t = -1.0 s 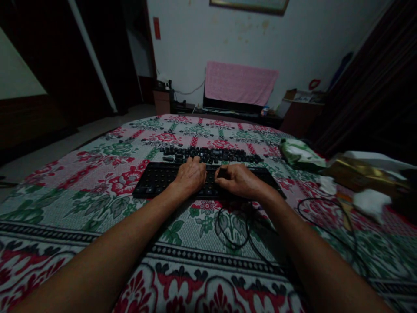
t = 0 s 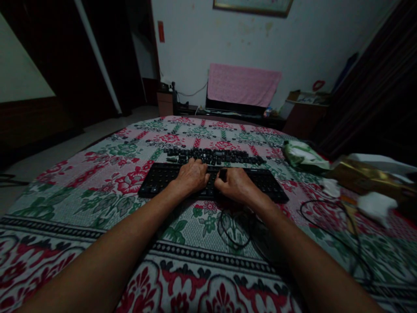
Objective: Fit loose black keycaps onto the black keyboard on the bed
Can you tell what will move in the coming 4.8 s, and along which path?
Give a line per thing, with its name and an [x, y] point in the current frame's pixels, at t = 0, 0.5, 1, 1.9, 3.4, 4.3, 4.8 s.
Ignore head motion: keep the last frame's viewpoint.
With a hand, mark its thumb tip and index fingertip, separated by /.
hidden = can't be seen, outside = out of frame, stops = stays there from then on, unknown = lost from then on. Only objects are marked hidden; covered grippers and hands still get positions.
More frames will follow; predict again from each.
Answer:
black-handled wire keycap puller: [222, 175] [225, 173] [232, 166] [236, 166] [251, 163] [251, 162] [246, 171]
black keycap: hidden hidden [220, 179] [222, 174] [226, 160] hidden hidden
left hand: [209, 174]/[204, 172] [211, 174]/[205, 173] [207, 171]/[209, 167] [220, 179]/[225, 184] [223, 164]/[226, 158] [220, 162]/[222, 161] [215, 170]/[216, 166]
right hand: [218, 179]/[221, 184] [220, 177]/[223, 184] [225, 170]/[226, 181] [225, 168]/[223, 177] [243, 162]/[239, 171] [242, 162]/[238, 171] [237, 181]/[235, 181]

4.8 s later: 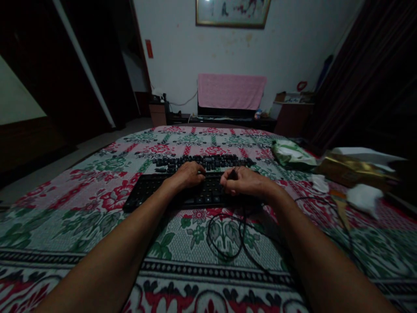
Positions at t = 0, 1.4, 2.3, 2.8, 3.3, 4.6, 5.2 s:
black-handled wire keycap puller: [232, 175] [226, 180] [227, 178] [232, 173] [234, 173] [241, 168] [241, 168]
black keycap: hidden hidden hidden [220, 180] [209, 176] [220, 166] [220, 166]
left hand: [203, 177]/[205, 173] [212, 210]/[211, 176] [212, 213]/[211, 176] [217, 194]/[219, 178] [209, 181]/[211, 180] [219, 168]/[220, 164] [220, 169]/[220, 167]
right hand: [223, 186]/[223, 186] [220, 192]/[219, 192] [220, 186]/[220, 186] [224, 180]/[223, 182] [226, 177]/[229, 184] [232, 171]/[233, 178] [232, 171]/[233, 178]

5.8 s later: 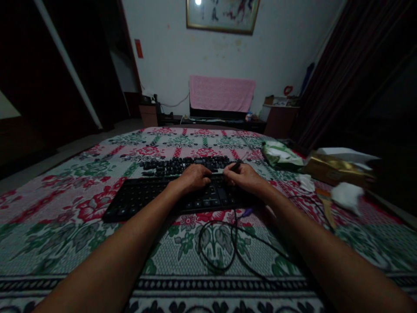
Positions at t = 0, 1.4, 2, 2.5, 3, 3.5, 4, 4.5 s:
black-handled wire keycap puller: [235, 166] [238, 179] [234, 181] [234, 181] [230, 178] [233, 178] [238, 179] [236, 176]
left hand: [209, 179]/[212, 175] [207, 178]/[211, 178] [207, 179]/[210, 179] [207, 179]/[211, 178] [206, 180]/[211, 177] [230, 175]/[235, 176] [232, 178]/[237, 180] [224, 176]/[224, 177]
right hand: [225, 172]/[227, 176] [231, 189]/[235, 194] [230, 192]/[231, 195] [230, 189]/[231, 193] [229, 189]/[228, 190] [228, 187]/[231, 188] [232, 186]/[230, 184] [230, 181]/[232, 186]

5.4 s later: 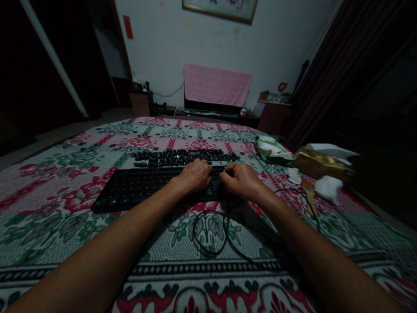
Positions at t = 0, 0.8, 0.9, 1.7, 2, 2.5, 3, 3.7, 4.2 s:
black-handled wire keycap puller: [229, 171] [229, 171] [229, 171] [234, 170] [234, 158] [236, 162] [234, 166] [234, 166] [242, 163]
black keycap: hidden hidden hidden [221, 185] [221, 178] [225, 175] [222, 174] [221, 171] hidden
left hand: [209, 176]/[210, 173] [209, 176]/[210, 174] [212, 176]/[209, 174] [218, 181]/[210, 174] [218, 181]/[211, 173] [222, 179]/[223, 178] [219, 181]/[217, 182] [219, 180]/[217, 179] [210, 179]/[215, 177]
right hand: [222, 174]/[222, 178] [222, 174]/[222, 178] [222, 174]/[223, 179] [227, 174]/[226, 180] [225, 167]/[225, 171] [228, 163]/[228, 169] [226, 168]/[226, 175] [225, 167]/[226, 173] [236, 159]/[235, 163]

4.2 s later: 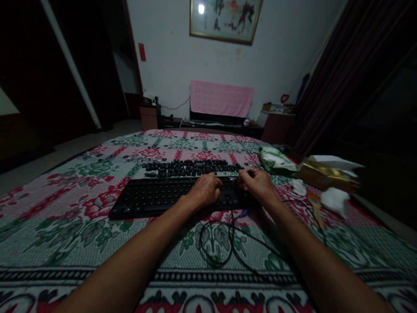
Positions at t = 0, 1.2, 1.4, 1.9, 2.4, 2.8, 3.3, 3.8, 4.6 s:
left hand: [216, 189]/[220, 187] [219, 172]/[220, 172] [218, 170]/[220, 170] [219, 169]/[218, 169] [221, 171]/[220, 173] [220, 183]/[221, 183] stops
right hand: [240, 171]/[239, 175] [243, 173]/[240, 179] [244, 172]/[241, 178] [244, 171]/[241, 176] [243, 173]/[241, 177] [245, 176]/[246, 180] [244, 181]/[244, 186] [243, 182]/[243, 187] [241, 183]/[240, 188]

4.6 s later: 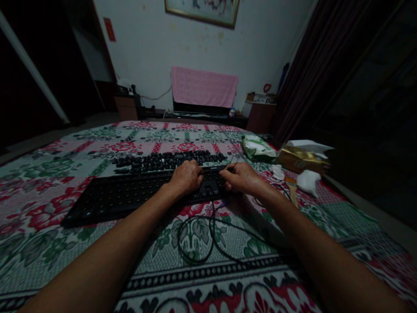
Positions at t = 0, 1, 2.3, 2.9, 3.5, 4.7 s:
black-handled wire keycap puller: [230, 170] [236, 167] [226, 171] [231, 160] [226, 167] [215, 170]
black keycap: hidden hidden hidden [220, 174] [213, 172] [210, 170]
left hand: [201, 176]/[201, 176] [212, 181]/[204, 175] [218, 200]/[208, 179] [218, 185]/[214, 172] [217, 182]/[210, 183] [210, 174]/[212, 176]
right hand: [221, 172]/[221, 177] [225, 170]/[226, 176] [221, 173]/[223, 177] [223, 162]/[224, 170] [220, 168]/[219, 174] [215, 175]/[211, 175]

